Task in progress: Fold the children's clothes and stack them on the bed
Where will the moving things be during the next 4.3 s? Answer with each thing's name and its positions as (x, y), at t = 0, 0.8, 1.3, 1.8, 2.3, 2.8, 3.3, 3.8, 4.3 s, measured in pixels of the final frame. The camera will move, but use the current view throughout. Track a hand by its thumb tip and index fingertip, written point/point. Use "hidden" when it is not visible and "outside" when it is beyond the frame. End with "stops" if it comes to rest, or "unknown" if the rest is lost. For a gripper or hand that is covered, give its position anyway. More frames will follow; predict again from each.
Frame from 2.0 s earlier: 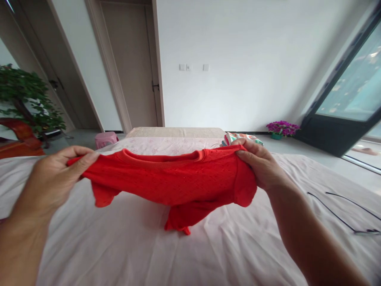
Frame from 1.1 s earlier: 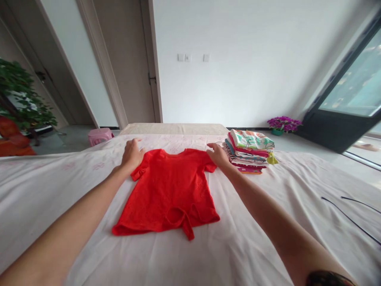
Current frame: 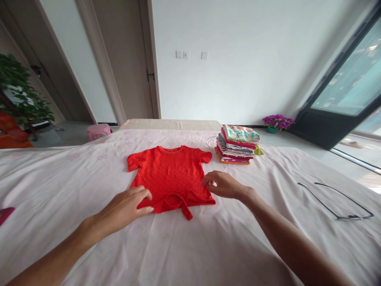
left hand: (150, 209)/(151, 204) (170, 189)/(173, 194) (170, 202)/(170, 195) (170, 199)/(175, 196) (181, 206)/(181, 201) (167, 197)/(166, 195) (163, 192)/(159, 197) (169, 200)/(164, 205) (174, 204)/(179, 191)
right hand: (212, 187)/(203, 188) (185, 198)/(183, 198) (180, 192)/(185, 197) (182, 184)/(186, 188) (183, 185)/(184, 183) (178, 201)/(169, 198) (191, 185)/(193, 192) (210, 197)/(208, 199) (209, 199)/(208, 201)

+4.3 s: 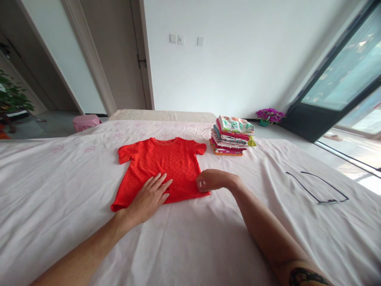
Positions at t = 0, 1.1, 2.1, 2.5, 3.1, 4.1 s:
left hand: (169, 195)/(174, 182) (141, 174)/(143, 173) (156, 157)/(151, 149) stops
right hand: (205, 189)/(203, 192) (182, 179)/(183, 166) (199, 148)/(199, 152) (203, 142)/(206, 137) (199, 143)/(202, 137) (190, 144)/(194, 140)

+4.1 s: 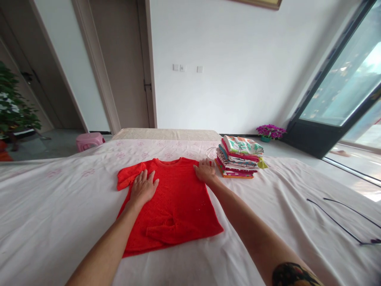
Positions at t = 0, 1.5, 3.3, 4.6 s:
left hand: (156, 180)/(152, 171) (130, 166)/(128, 161) (164, 176)/(160, 166) (165, 178)/(160, 168)
right hand: (194, 166)/(198, 161) (183, 172)/(186, 165) (171, 160)/(172, 158) (169, 160)/(169, 155)

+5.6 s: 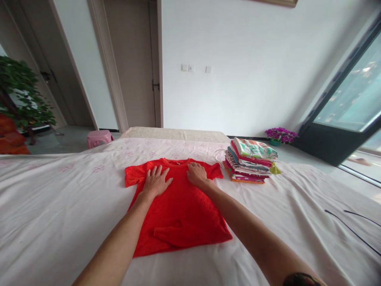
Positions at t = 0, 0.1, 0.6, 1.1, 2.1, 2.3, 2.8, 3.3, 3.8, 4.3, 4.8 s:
left hand: (172, 179)/(167, 169) (172, 178)/(167, 168) (170, 178)/(167, 169) (170, 178)/(167, 169) (169, 178)/(167, 169) (169, 178)/(167, 169) (170, 178)/(167, 169) (170, 179)/(167, 169) (165, 186)/(164, 174) (161, 200)/(158, 185) (138, 190)/(143, 183)
right hand: (188, 170)/(187, 166) (182, 168)/(181, 162) (176, 169)/(176, 166) (177, 170)/(176, 166) (177, 170)/(177, 165) (177, 170)/(176, 165) (177, 170)/(176, 165) (177, 170)/(181, 163) (188, 178)/(192, 169) (175, 191)/(179, 179) (183, 191)/(186, 179)

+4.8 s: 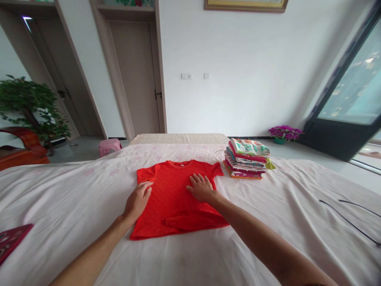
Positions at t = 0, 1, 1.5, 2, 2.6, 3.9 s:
red child's T-shirt: (179, 195) (179, 196) (178, 196) (181, 195) (191, 194) (195, 195)
left hand: (149, 187)/(153, 182) (145, 169)/(144, 168) (168, 171)/(164, 163) (156, 200)/(154, 192) (170, 201)/(171, 195) (188, 203)/(191, 199)

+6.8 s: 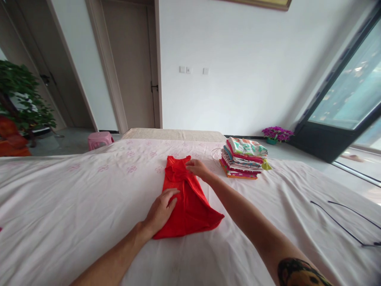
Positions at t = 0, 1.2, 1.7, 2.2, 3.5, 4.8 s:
right hand: (186, 169)/(185, 168) (190, 232)/(186, 219) (189, 230)/(182, 221) (192, 218)/(186, 221) (186, 159)/(186, 159) (182, 211)/(184, 193)

